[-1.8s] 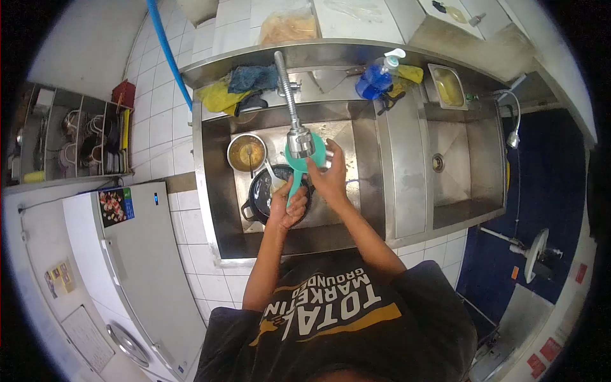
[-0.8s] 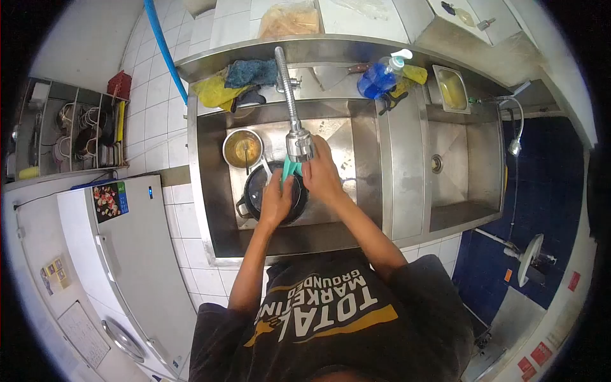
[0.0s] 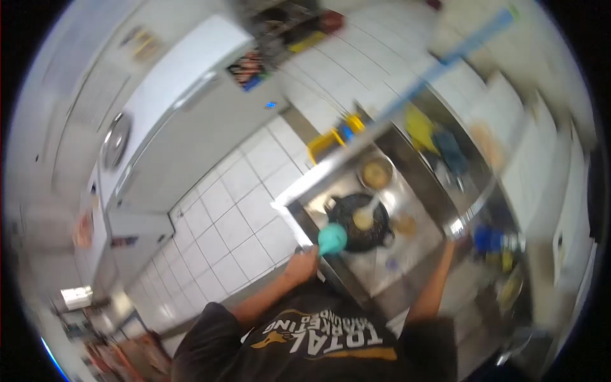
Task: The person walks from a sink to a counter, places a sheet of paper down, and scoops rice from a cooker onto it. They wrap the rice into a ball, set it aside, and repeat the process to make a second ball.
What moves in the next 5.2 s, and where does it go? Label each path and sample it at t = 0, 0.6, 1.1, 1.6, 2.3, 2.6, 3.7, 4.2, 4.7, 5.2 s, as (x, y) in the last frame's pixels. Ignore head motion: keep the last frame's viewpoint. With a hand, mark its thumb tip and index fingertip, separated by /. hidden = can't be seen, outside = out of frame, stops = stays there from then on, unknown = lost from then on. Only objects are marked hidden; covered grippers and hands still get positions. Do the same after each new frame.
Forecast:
teal plastic rice scoop: (330, 240) (215, 254) (132, 275) (117, 308) (107, 306) (103, 314) (112, 333) (106, 333) (106, 337) (103, 341)
left hand: (313, 259)/(313, 251) (212, 271)/(210, 279) (130, 279)/(131, 282) (122, 309)/(124, 311) (109, 308)/(111, 308) (103, 313)/(105, 314) (111, 332)/(113, 332) (105, 333)/(107, 333) (105, 337)/(106, 337) (103, 341)/(104, 341)
right hand: (459, 210)/(461, 210) (217, 224)/(217, 233) (139, 270)/(143, 272) (112, 308)/(115, 307) (101, 321)/(103, 320) (100, 332)/(102, 333) (68, 322)/(67, 322) (73, 326)/(72, 326) (93, 324)/(93, 323) (95, 330)/(97, 329)

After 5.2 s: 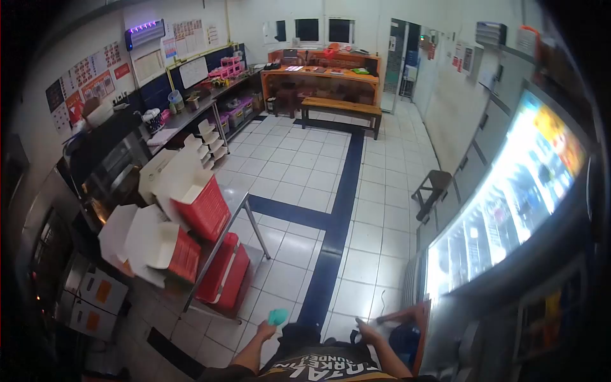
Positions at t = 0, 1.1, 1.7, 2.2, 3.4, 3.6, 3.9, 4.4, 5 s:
teal plastic rice scoop: (277, 317) (259, 167) (261, 107) (250, 108) (258, 87) stops
left hand: (277, 324)/(274, 327) (262, 169)/(262, 171) (260, 109)/(259, 111) (251, 108)/(251, 109) (259, 86)/(258, 87) stops
right hand: (354, 323)/(355, 323) (323, 143)/(324, 144) (303, 112)/(305, 113) (286, 82)/(288, 81) (284, 68)/(285, 66) stops

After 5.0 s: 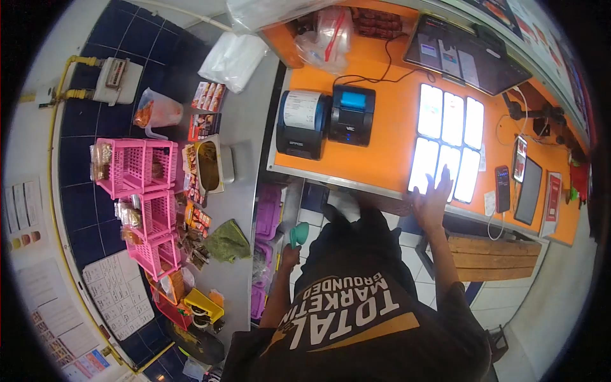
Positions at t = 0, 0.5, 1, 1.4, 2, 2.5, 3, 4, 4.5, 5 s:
teal plastic rice scoop: (299, 234) (300, 235) (301, 236) (303, 234) (304, 236) (311, 241) (326, 297) (356, 369) outside outside
steel pan of dark brown sauce: outside outside outside outside outside outside outside outside (233, 380) outside
left hand: (301, 246)/(297, 248) (301, 246)/(299, 249) (302, 247)/(300, 250) (305, 246)/(301, 249) (305, 248)/(303, 251) (316, 254)/(316, 256) (334, 302)/(333, 303) (359, 367)/(360, 365) outside outside
right hand: (418, 188)/(429, 175) (384, 219)/(383, 218) (402, 220)/(398, 232) (397, 224)/(396, 233) (405, 223)/(407, 230) (412, 231)/(414, 231) (351, 216)/(350, 218) (293, 341)/(293, 338) (236, 378)/(235, 372) outside

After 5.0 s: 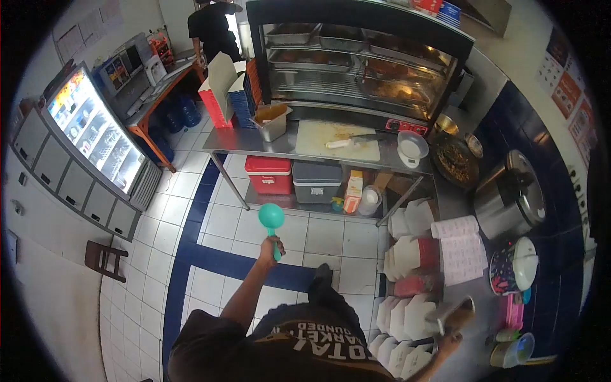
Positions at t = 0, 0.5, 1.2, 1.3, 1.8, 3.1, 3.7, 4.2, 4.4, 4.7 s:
teal plastic rice scoop: (271, 219) (241, 130) (242, 123) (241, 123) (262, 130) (474, 249) (474, 254) (470, 267) stops
steel pan of dark brown sauce: (454, 316) (316, 133) (288, 113) (289, 109) (297, 113) hidden hidden hidden hidden hidden
steel pan of orange sauce: (271, 120) (271, 120) (266, 108) (267, 108) (278, 107) hidden hidden hidden hidden hidden
pink-printed wrapping paper sheet: (462, 254) (462, 254) (462, 254) (462, 254) (462, 254) (452, 266) (464, 262) (460, 252) (463, 255) (467, 256)
left hand: (277, 237)/(277, 239) (256, 137)/(258, 137) (259, 126)/(262, 126) (258, 126)/(262, 127) (286, 134)/(285, 136) (470, 250)/(466, 249) (471, 251)/(473, 250) (468, 252)/(473, 257) stops
right hand: (452, 327)/(455, 331) (323, 150)/(328, 148) (293, 129)/(304, 127) (293, 123)/(304, 122) (408, 181)/(415, 183) (464, 283)/(453, 284) (460, 289)/(462, 297) (454, 279)/(449, 284) (459, 284)/(458, 290) (462, 282)/(455, 280)

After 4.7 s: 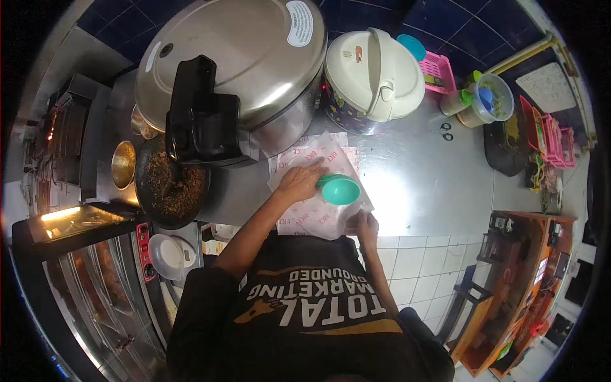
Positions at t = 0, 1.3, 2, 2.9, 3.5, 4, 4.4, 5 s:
teal plastic rice scoop: (339, 190) (343, 203) (349, 192) (296, 101) (248, 32) (265, 55) (273, 63) (277, 59)
pink-printed wrapping paper sheet: (321, 189) (305, 179) stops
large steel rice cooker lid: (229, 65) (182, 54) outside outside outside outside hidden hidden
left hand: (314, 188)/(326, 172) (329, 191)/(327, 175) (327, 189)/(328, 176) unknown
right hand: (359, 211)/(353, 218) (107, 61)/(132, 23) unknown

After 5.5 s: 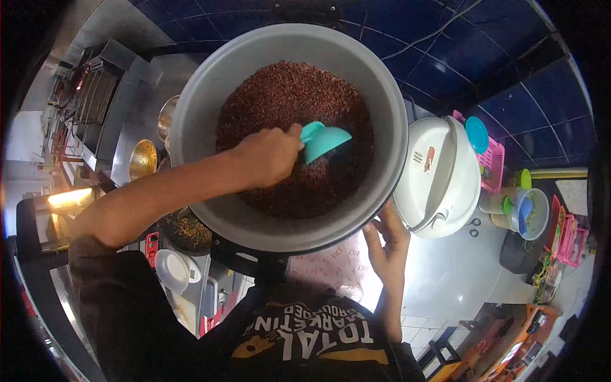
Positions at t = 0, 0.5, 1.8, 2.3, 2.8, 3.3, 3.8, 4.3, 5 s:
teal plastic rice scoop: (324, 140) (323, 147) (331, 195) (325, 153) (318, 168) (334, 183) (326, 174) (280, 233) (327, 266)
left hand: (298, 144)/(287, 139) (293, 146)/(290, 137) (301, 203)/(287, 198) (293, 156)/(288, 140) (287, 179)/(277, 172) (303, 194)/(291, 191) (294, 168)/(278, 179) (222, 267)/(236, 258) (311, 279)/(305, 268)

